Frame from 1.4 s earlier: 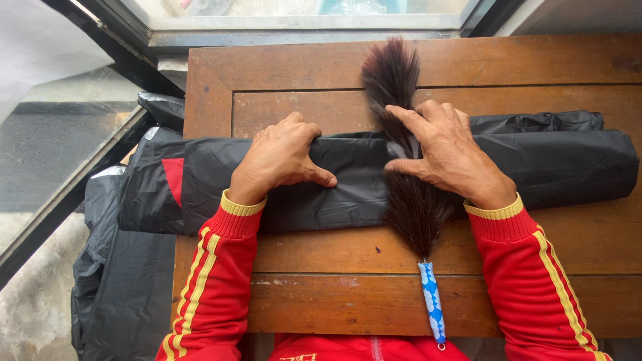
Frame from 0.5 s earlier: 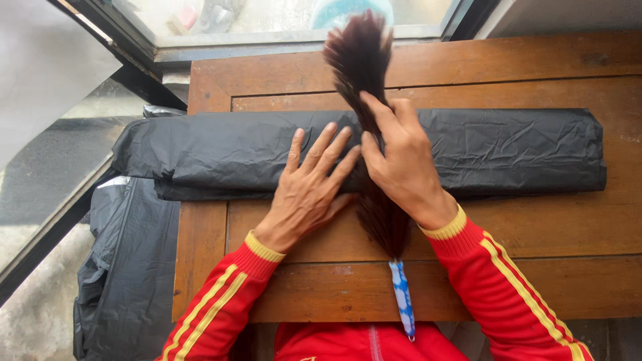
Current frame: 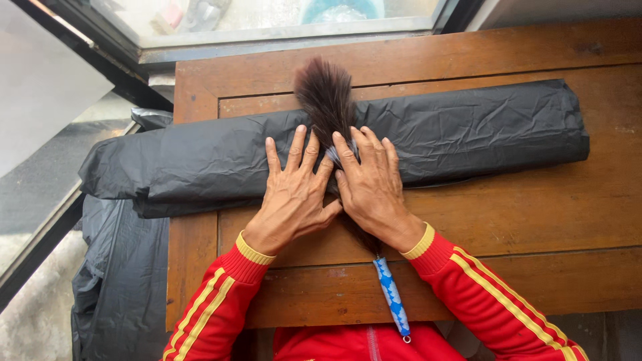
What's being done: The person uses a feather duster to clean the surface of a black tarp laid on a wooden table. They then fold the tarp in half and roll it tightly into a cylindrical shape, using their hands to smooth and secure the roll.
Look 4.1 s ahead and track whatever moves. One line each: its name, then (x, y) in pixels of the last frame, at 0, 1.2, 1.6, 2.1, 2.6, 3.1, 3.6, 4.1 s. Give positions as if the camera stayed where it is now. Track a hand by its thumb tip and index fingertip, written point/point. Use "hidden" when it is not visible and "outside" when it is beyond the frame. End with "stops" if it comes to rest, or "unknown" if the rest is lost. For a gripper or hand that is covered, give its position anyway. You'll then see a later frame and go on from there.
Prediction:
folded black tarp: (339, 146) (274, 156) (262, 157) (272, 154) (270, 157) (265, 160) (306, 159) (355, 155)
feather duster with blue handle: (353, 191) (341, 175) (328, 181) (338, 176) (336, 179) (346, 183) (384, 184) (444, 165)
left hand: (339, 202)/(334, 146) (281, 163)/(252, 119) (327, 139)/(314, 100) (330, 139)/(320, 104) (329, 143)/(322, 106) (340, 144)/(329, 106) (380, 143)/(367, 103) (365, 158)/(340, 117)
right hand: (337, 173)/(335, 135) (337, 187)/(326, 139) (320, 153)/(334, 108) (363, 142)/(395, 101) (303, 164)/(335, 109) (392, 141)/(438, 97) (358, 159)/(383, 110) (431, 130)/(456, 92)

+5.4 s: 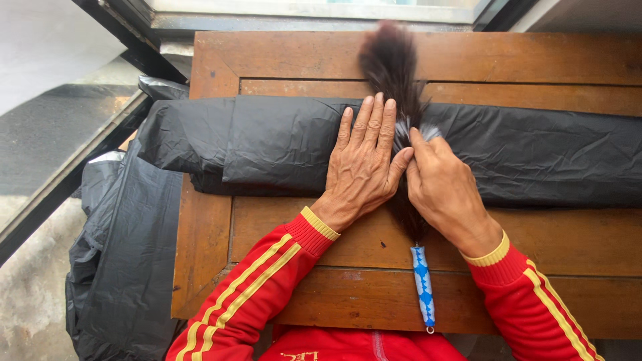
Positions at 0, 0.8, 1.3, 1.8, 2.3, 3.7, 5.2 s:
folded black tarp: (401, 152) (383, 153) (396, 142) (408, 144) (436, 153) (353, 139) (350, 129)
feather duster with blue handle: (407, 175) (416, 173) (462, 163) (468, 167) (448, 176) (349, 156) (366, 175)
left hand: (413, 150)/(393, 102) (404, 158)/(382, 108) (352, 132)/(308, 83) (333, 133)/(282, 84) (506, 178)/(496, 109) (359, 152)/(338, 102) (295, 158)/(312, 136)
right hand: (415, 159)/(415, 130) (406, 132)/(425, 99) (465, 128)/(488, 104) (467, 127)/(494, 104) (453, 127)/(474, 100) (366, 135)/(378, 101) (444, 252)/(433, 216)

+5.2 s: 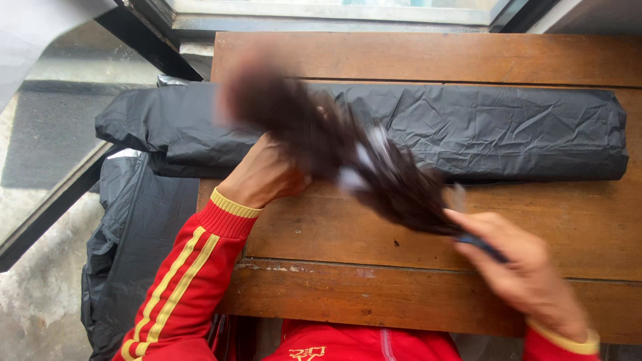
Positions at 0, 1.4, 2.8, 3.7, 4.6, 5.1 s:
folded black tarp: (366, 130) (368, 130) (359, 125) stops
feather duster with blue handle: (381, 175) hidden (524, 143) (567, 142) (412, 144) (413, 144)
left hand: (312, 158)/(329, 137) (369, 194)/(366, 113) (385, 170)/(383, 102) (384, 168)/(381, 99) (387, 166)/(375, 107) (385, 167)/(375, 105)

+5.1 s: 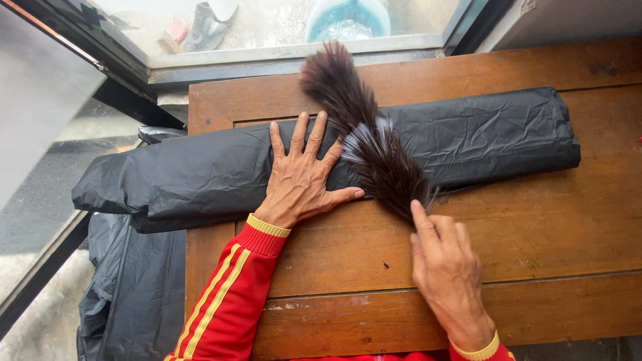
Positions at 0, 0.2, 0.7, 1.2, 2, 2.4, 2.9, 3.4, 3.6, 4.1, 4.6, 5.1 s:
feather duster with blue handle: (386, 168) (390, 170) (380, 169) (570, 162) (494, 158) (376, 177) (474, 156) (364, 177) (367, 174) (369, 174) (496, 161) (386, 174)
left hand: (363, 194)/(345, 137) (363, 195)/(348, 132) (354, 194)/(342, 124) (363, 195)/(340, 125) (365, 205)/(342, 122) (363, 203)/(345, 126) (363, 201)/(343, 125) (359, 199)/(353, 130) (365, 198)/(356, 129) (366, 198)/(356, 129) (367, 201)/(350, 128) (350, 203)/(326, 124)
right hand: (412, 238)/(413, 204) (414, 241)/(417, 205) (395, 237)/(397, 200) (544, 222)/(560, 194) (482, 224)/(489, 192) (387, 247)/(389, 210) (460, 224)/(471, 190) (378, 242)/(380, 202) (381, 240)/(383, 201) (383, 240)/(385, 201) (482, 221)/(494, 188) (410, 236)/(409, 199)

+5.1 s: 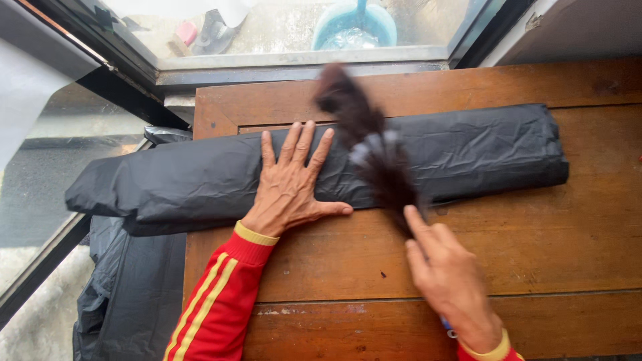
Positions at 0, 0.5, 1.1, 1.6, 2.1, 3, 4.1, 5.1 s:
folded black tarp: (321, 165) (306, 170) (289, 177) (294, 173) (297, 172) (298, 171) (294, 172) (293, 173)
feather duster with blue handle: (389, 183) (377, 188) (394, 177) (481, 165) (415, 174) (454, 162) (383, 190) (403, 174)
left hand: (352, 211)/(331, 131) (370, 175)/(342, 124) (340, 197)/(340, 150) (350, 210)/(341, 154) (334, 220)/(327, 159) stops
right hand: (410, 246)/(411, 208) (388, 253)/(392, 209) (402, 241)/(407, 202) (467, 227)/(479, 194) (428, 233)/(426, 198) (453, 228)/(457, 197) (406, 245)/(401, 212) (403, 242)/(407, 206)

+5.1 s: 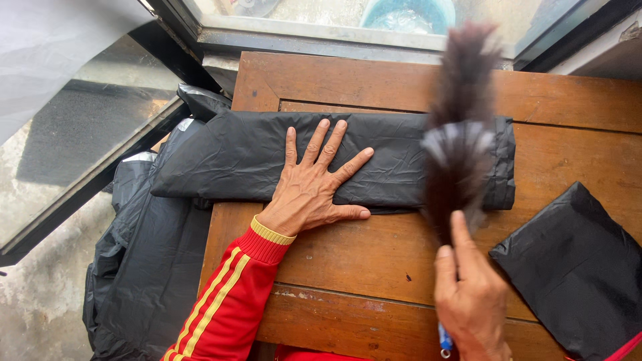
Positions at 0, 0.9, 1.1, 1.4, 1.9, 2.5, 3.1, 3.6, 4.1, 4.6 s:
feather duster with blue handle: (456, 180) (424, 192) (469, 180) (419, 190) (480, 178) (459, 187) (461, 185) (468, 187) (465, 186) (465, 191)
left hand: (370, 215)/(372, 150) (377, 214)/(374, 151) (380, 214)/(381, 148) (389, 215)/(388, 154) (393, 213)/(396, 150) (396, 213)/(398, 160) (388, 206)/(393, 152) (414, 207)/(430, 164) (420, 209)/(435, 166) (420, 211)/(434, 167)
right hand: (443, 253)/(454, 216) (440, 253)/(440, 217) (470, 246)/(474, 213) (435, 253)/(434, 218) (475, 246)/(482, 214) (468, 247)/(469, 213) stops

